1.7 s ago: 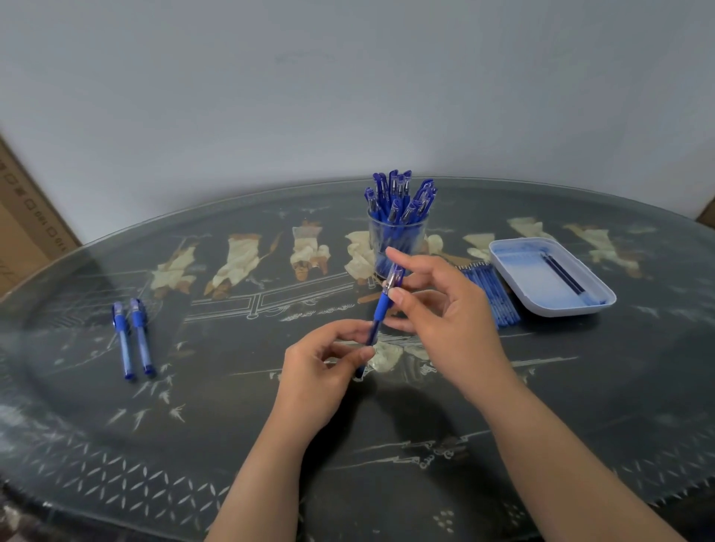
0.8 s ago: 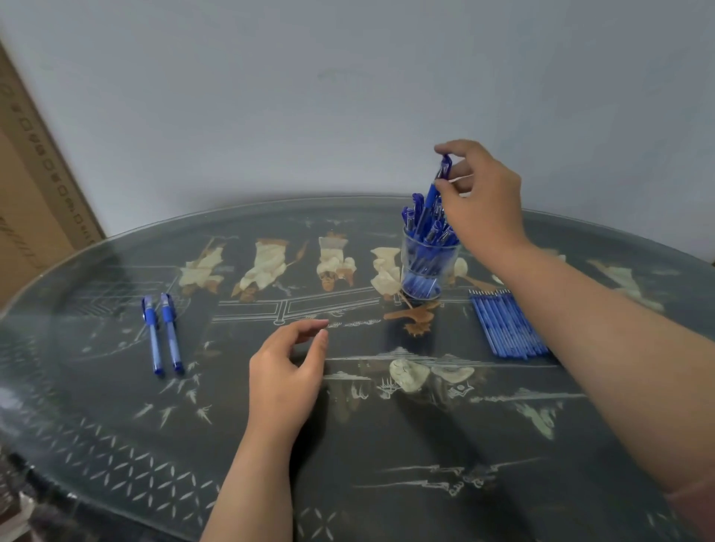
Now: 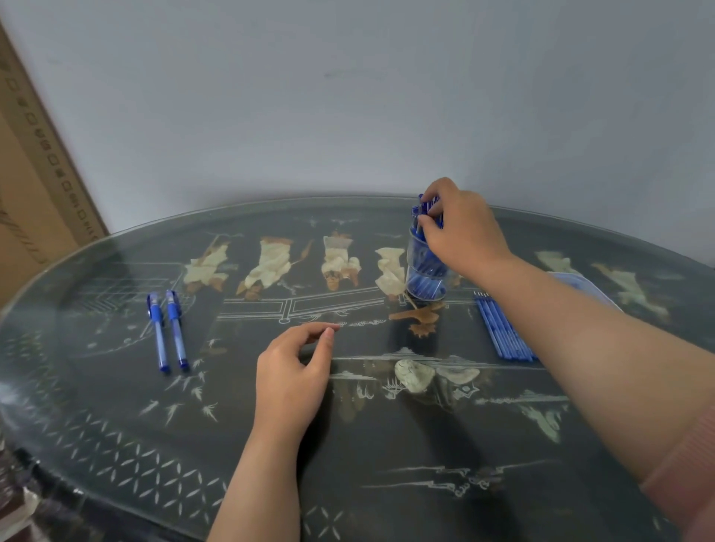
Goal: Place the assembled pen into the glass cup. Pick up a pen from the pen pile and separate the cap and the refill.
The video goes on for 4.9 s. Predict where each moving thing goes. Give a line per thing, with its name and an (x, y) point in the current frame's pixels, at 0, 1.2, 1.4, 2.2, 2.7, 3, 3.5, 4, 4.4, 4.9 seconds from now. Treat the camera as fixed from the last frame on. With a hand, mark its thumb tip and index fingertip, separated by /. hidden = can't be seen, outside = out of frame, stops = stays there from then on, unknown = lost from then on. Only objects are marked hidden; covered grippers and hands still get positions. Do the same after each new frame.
blue pen with clear barrel: (178, 331) (178, 331) (178, 331) (186, 317) (373, 346) (445, 366) (439, 385) (436, 384) (439, 385) (442, 387)
clear pen cap with blue clip: (172, 302) (172, 302) (172, 302) (178, 291) (338, 322) (398, 350) (394, 376) (395, 378) (398, 381) (406, 389)
left hand: (326, 334)/(340, 331) (110, 333)/(115, 325) (107, 334)/(112, 326) (106, 335)/(115, 327) (174, 338)/(169, 323) (383, 368)/(376, 336) (406, 391)/(418, 376) (411, 391)/(421, 375) (412, 389)/(425, 378) (406, 379)/(418, 406)
right hand: (426, 218)/(427, 206) (314, 373)/(305, 367) (196, 341)/(203, 337) (204, 336)/(196, 339) (409, 374)/(399, 372) (482, 385)/(471, 380) (453, 398)/(448, 378) (444, 393)/(432, 373) (444, 391)/(436, 376) (449, 393)/(436, 373)

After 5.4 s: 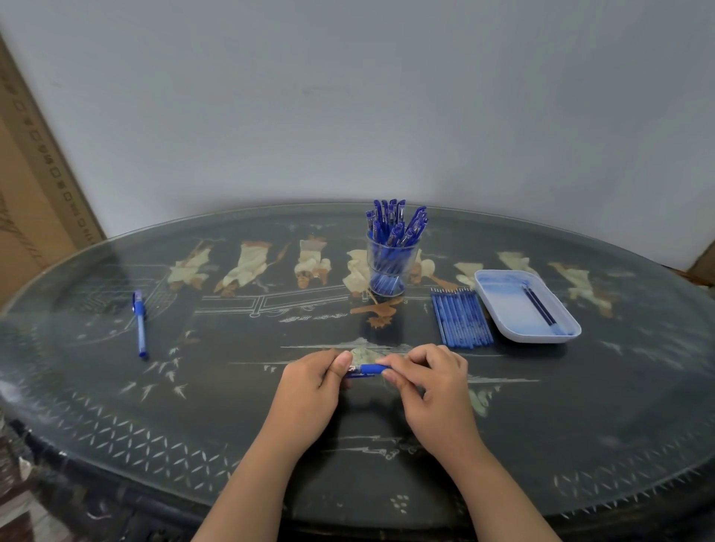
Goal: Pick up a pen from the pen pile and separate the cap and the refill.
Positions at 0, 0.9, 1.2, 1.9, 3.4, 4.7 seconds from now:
blue pen with clear barrel: (380, 369) (377, 371) (378, 373) (402, 352) (391, 361) (386, 362)
clear pen cap with blue clip: (351, 372) (342, 370) (350, 376) (338, 347) (341, 358) (341, 358)
small metal pen tip: hidden hidden hidden (374, 345) (365, 358) (358, 359)
left hand: (346, 354)/(346, 390) (354, 369)/(361, 375) (353, 366)/(362, 383) (327, 346)/(337, 352) (369, 366)/(364, 351) (360, 369)/(360, 357)
right hand: (387, 370)/(376, 356) (386, 373)/(372, 355) (386, 374)/(372, 359) (405, 356)/(392, 341) (389, 367)/(378, 347) (386, 366)/(378, 347)

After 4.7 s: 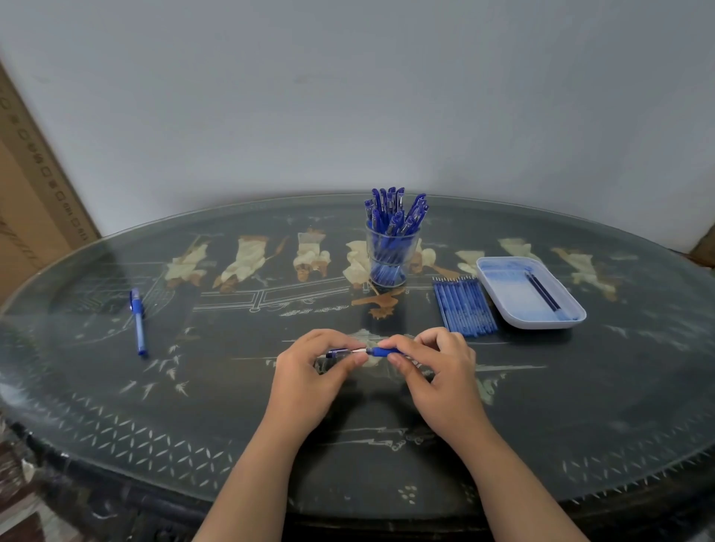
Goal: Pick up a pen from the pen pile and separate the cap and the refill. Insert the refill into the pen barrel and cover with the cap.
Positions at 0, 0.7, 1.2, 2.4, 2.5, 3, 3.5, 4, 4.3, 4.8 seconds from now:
blue pen with clear barrel: (390, 353) (390, 354) (396, 350) (411, 335) (419, 332) (403, 333) (411, 344) (325, 301) (295, 300) (295, 300)
small metal pen tip: (361, 351) (362, 351) hidden hidden (317, 355) stops
pale blue pen refill: hidden hidden hidden hidden hidden (414, 283) (455, 307) (482, 262) (439, 302) (437, 311)
left hand: (363, 361)/(363, 349) (362, 356)/(365, 351) (334, 349)/(340, 335) (320, 346)/(324, 330) (336, 341)/(336, 324) (404, 372)/(396, 352) (386, 376)/(390, 361) (325, 333)/(319, 319) (302, 325)/(293, 315) (303, 325)/(294, 315)
right hand: (390, 357)/(381, 338) (391, 356)/(379, 339) (398, 353)/(382, 337) (412, 340)/(404, 324) (408, 333)/(408, 316) (404, 329)/(413, 310) (460, 316)/(454, 295) (508, 231)/(508, 209) (440, 283)/(440, 273) (430, 287)/(428, 284)

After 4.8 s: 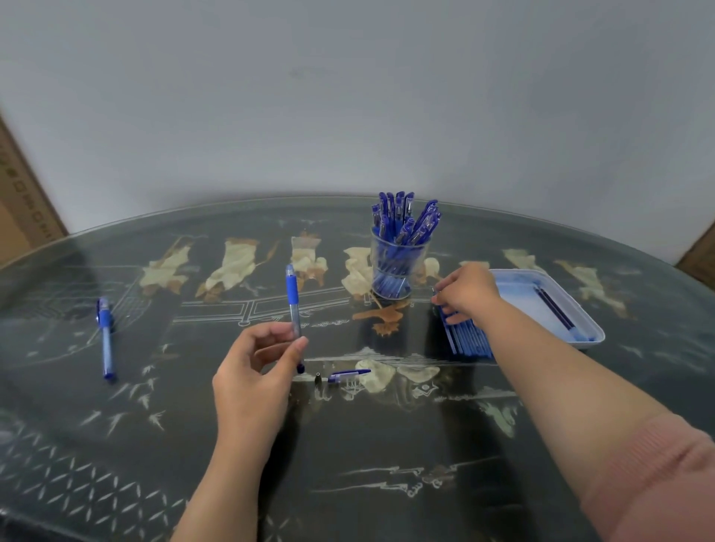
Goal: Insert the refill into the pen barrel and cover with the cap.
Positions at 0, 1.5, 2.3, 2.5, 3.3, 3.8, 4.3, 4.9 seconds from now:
blue pen with clear barrel: (295, 316) (386, 331) (453, 344) (454, 343) (439, 337) (331, 339) (373, 362) (365, 366)
dark blue pen refill: (553, 308) (553, 308) (547, 298) (538, 301) (498, 271) (420, 301) (468, 289) (455, 290)
left hand: (303, 345)/(293, 334) (393, 369)/(384, 353) (457, 385)/(450, 369) (457, 385)/(450, 368) (449, 378)/(440, 361) (331, 380)/(329, 362) (340, 395)/(356, 378) (332, 396)/(353, 381)
right hand: (437, 300)/(436, 298) (511, 346)/(502, 339) (562, 316)/(544, 300) (558, 314)/(544, 301) (510, 295)/(493, 261) (418, 325)/(416, 279) (454, 303)/(459, 271) (436, 309)/(443, 283)

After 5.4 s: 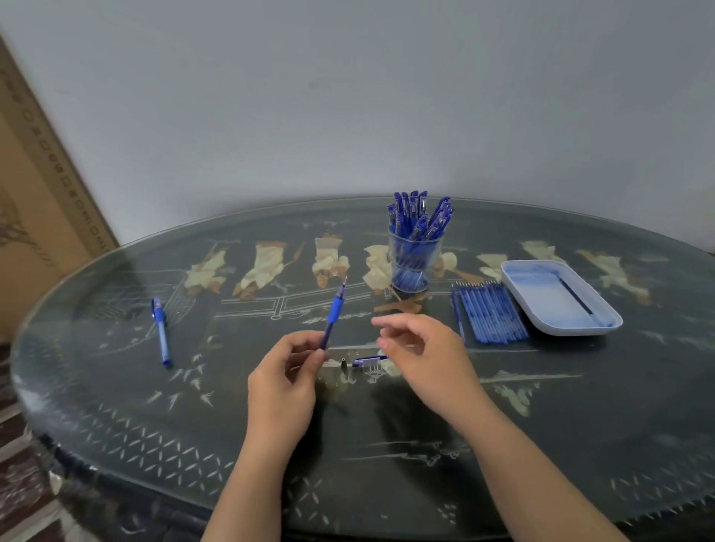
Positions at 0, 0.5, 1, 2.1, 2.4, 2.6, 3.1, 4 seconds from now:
blue pen with clear barrel: (331, 324) (336, 324) (376, 335) (376, 336) (375, 336) (376, 335) (374, 337) (348, 320)
clear pen cap with blue clip: (369, 361) (369, 361) (369, 361) (369, 361) (369, 361) (369, 361) (369, 361) (399, 259)
small metal pen tip: (344, 364) (361, 318) (413, 297) (404, 305) (403, 305) (404, 305) (407, 305) (366, 285)
left hand: (317, 359)/(328, 344) (322, 357)/(333, 342) (349, 362)/(364, 348) (352, 362)/(366, 347) (350, 362)/(366, 347) (350, 362)/(366, 347) (346, 361)/(363, 346) (334, 352)/(343, 338)
right hand: (379, 342)/(369, 322) (362, 323)/(358, 320) (425, 301)/(414, 292) (398, 309)/(398, 300) (399, 309)/(396, 300) (395, 308)/(403, 300) (394, 306)/(394, 308) (397, 269)/(404, 248)

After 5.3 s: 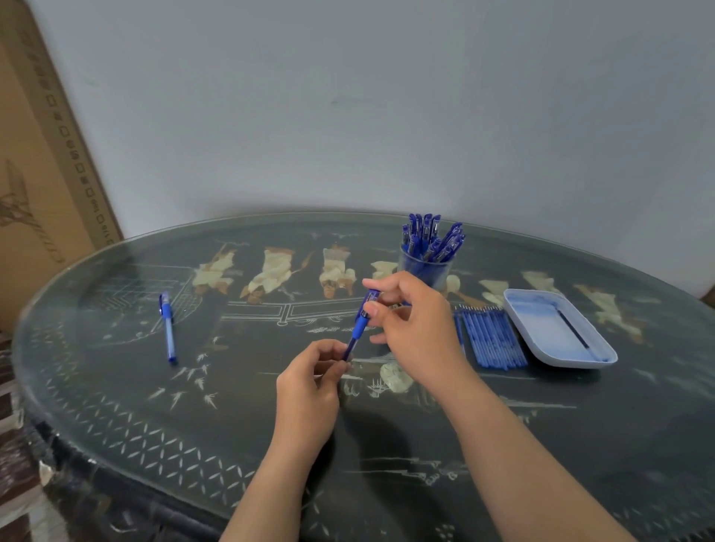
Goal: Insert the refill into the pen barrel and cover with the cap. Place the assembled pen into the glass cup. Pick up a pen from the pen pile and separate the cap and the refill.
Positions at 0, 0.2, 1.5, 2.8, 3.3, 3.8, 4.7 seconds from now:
blue pen with clear barrel: (357, 332) (356, 328) (429, 247) hidden hidden hidden hidden
blue pen with clear barrel: (169, 329) (169, 329) (169, 329) (183, 330) (322, 344) (418, 376) (414, 375)
clear pen cap with blue clip: (370, 301) (363, 298) (434, 227) hidden hidden hidden hidden
left hand: (338, 372)/(350, 358) (339, 368)/(349, 354) (274, 329)/(275, 317) (83, 344)/(92, 331) (246, 325)/(249, 304) (381, 377)/(392, 373) (385, 384)/(395, 368)
right hand: (368, 305)/(362, 288) (363, 305)/(354, 286) (433, 219)/(437, 224) (194, 335)/(199, 334) (352, 362)/(340, 357) (453, 385)/(445, 381) (432, 382)/(414, 363)

